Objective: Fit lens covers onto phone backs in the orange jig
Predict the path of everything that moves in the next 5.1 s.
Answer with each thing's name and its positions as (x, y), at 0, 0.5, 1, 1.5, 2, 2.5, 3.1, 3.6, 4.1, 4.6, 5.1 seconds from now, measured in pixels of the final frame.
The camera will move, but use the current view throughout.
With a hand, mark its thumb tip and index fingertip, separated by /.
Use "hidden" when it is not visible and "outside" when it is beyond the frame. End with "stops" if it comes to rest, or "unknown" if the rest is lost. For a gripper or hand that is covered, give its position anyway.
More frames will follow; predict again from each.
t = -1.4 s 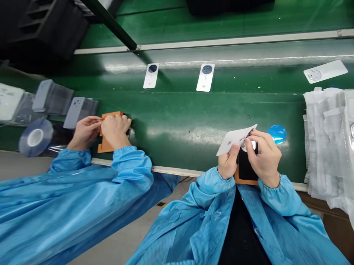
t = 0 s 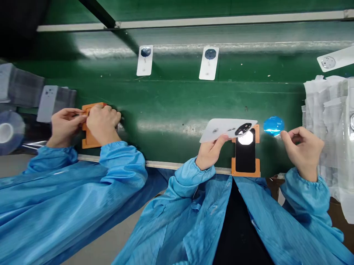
white phone back: (228, 130) (251, 151) (249, 150) (247, 151) (247, 152) (274, 151) (299, 58) (305, 64) stops
white phone back: (209, 63) (209, 63) (209, 63) (209, 63) (209, 63) (209, 63) (209, 63) (246, 59) (266, 55) (201, 105) (208, 134)
round lens cover: (246, 138) hidden hidden hidden hidden (252, 152) (277, 60) (290, 66) stops
round lens cover: hidden hidden hidden hidden hidden hidden hidden hidden outside (246, 137) (245, 138)
left hand: (226, 134)/(233, 128) (240, 151)/(251, 145) (237, 150)/(245, 144) (236, 151)/(244, 143) (235, 161)/(243, 149) (247, 157)/(242, 153) (254, 80)/(248, 69) (255, 70)/(241, 61) (251, 52)/(241, 56) (192, 97)/(194, 91) (207, 122)/(211, 122)
right hand: (281, 133)/(284, 139) (263, 151)/(251, 144) (264, 150)/(250, 145) (254, 151)/(245, 137) (255, 162)/(247, 145) (277, 149)/(272, 146) (273, 71)/(272, 73) (353, 174)/(348, 157) outside (251, 143)/(243, 141) (246, 149)/(241, 144)

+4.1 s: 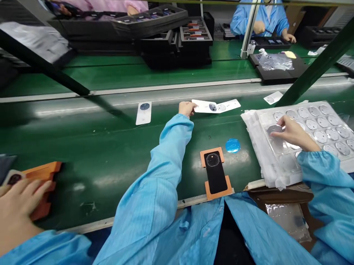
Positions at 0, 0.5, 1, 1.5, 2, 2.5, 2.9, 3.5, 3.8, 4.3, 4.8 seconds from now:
white phone back: (205, 107) (168, 143) (179, 162) (202, 166) (195, 157) (200, 161) (201, 161) (193, 151) (201, 154) (219, 171) (220, 173)
round lens cover: (275, 131) (211, 159) stops
left hand: (201, 103)/(195, 106) (160, 138)/(162, 134) (175, 155)/(179, 155) (205, 168)/(209, 173) (194, 159)/(203, 158) (199, 165)/(207, 163) (200, 165)/(205, 157) (183, 155)/(192, 148) (194, 165)/(198, 154) (209, 175)/(217, 165) (209, 173)/(214, 166)
right hand: (268, 134)/(280, 129) (216, 163)/(210, 163) (214, 170)/(208, 167) (204, 180)/(209, 178) (207, 159)/(208, 158) (208, 158)/(207, 157) (209, 157)/(206, 157) (230, 145)/(230, 148) (239, 148)/(241, 149) (226, 169)/(215, 162) (224, 172)/(214, 166)

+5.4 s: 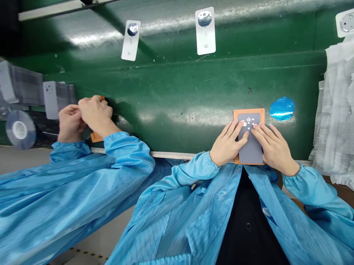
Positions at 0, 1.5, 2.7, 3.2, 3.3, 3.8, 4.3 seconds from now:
white phone back: (250, 138) (276, 135) outside stops
white phone back: (205, 31) (205, 31) (232, 5) (238, 2) (239, 1) outside (215, 74)
round lens cover: hidden hidden hidden outside outside (252, 125) (248, 123)
left hand: (239, 143)/(248, 134) (263, 148)/(264, 148) (255, 36)/(239, 9) unknown
right hand: (260, 143)/(250, 129) (276, 124)/(278, 120) (314, 157)/(310, 154) outside outside (271, 136)/(258, 130) (251, 135)/(243, 131)

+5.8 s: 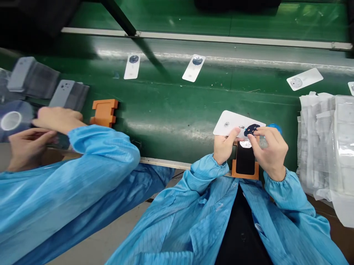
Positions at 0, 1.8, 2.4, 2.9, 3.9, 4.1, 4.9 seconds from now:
white phone back: (239, 126) (245, 130) (248, 154) stops
right hand: (251, 134)/(254, 134) (263, 131)/(262, 133) (266, 152)/(263, 143) (261, 154)/(251, 147) (253, 155)/(246, 141) (253, 155)/(247, 141) (252, 161)/(248, 143)

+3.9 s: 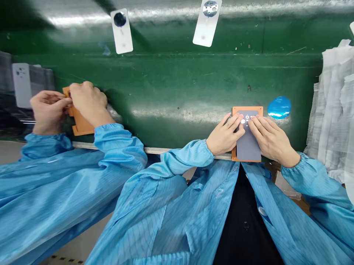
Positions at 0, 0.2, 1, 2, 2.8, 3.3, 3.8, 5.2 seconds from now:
white phone back: (248, 136) (249, 137) (247, 136) (249, 143) (307, 136) outside stops
white phone back: (207, 22) (207, 22) (207, 22) (207, 22) (207, 22) (242, 19) hidden (272, 2)
round lens cover: hidden hidden hidden hidden hidden hidden outside (248, 121)
left hand: (236, 136)/(243, 128) (236, 136)/(244, 126) (237, 140)/(246, 129) (236, 147)/(243, 134) (259, 133)/(257, 131) (246, 38)/(236, 14) unknown
right hand: (255, 136)/(247, 121) (255, 137)/(248, 121) (254, 143)/(249, 124) (258, 146)/(249, 134) (273, 130)/(269, 118) (263, 73)/(262, 78) outside (252, 129)/(243, 124)

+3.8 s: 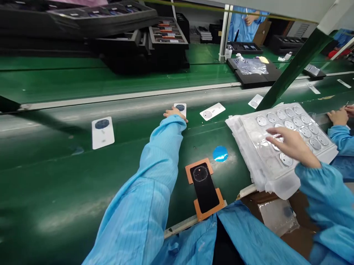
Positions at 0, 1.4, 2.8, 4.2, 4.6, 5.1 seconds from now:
white phone back: hidden (188, 109) (158, 182) (172, 188) (174, 169) (194, 194)
round lens cover: (277, 141) (197, 175) hidden hidden (197, 177) hidden
right hand: (266, 139)/(265, 133) (206, 178)/(197, 178) (209, 168)/(203, 162) (197, 170)/(194, 172) (221, 151)/(222, 154) (214, 185)/(201, 182)

